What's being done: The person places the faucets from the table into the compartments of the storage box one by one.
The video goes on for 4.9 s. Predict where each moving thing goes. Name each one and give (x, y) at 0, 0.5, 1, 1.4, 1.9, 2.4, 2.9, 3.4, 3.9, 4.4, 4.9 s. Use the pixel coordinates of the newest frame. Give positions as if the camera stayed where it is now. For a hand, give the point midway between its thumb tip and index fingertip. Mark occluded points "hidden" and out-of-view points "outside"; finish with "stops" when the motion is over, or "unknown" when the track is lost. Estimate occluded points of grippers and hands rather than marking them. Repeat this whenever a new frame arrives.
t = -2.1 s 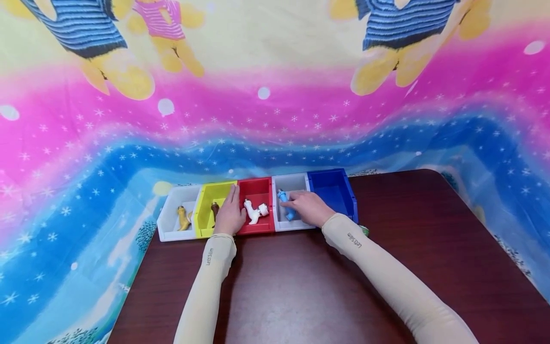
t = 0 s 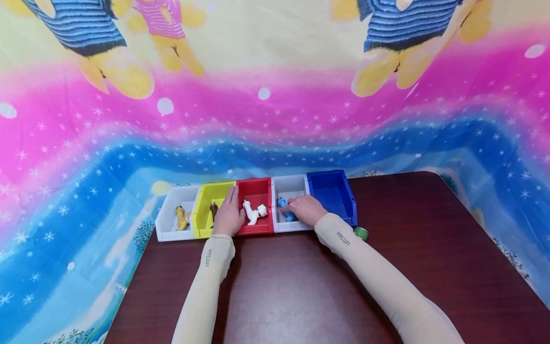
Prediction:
green faucet: (361, 234) (361, 234) (361, 234) (361, 234) (361, 234) (361, 234) (351, 244) (345, 241) (331, 201) (326, 195) (324, 199)
right hand: (289, 213) (289, 212) (289, 213) (289, 214) (296, 205) (333, 224) (346, 245) (339, 241) (329, 199) (324, 191) (323, 196)

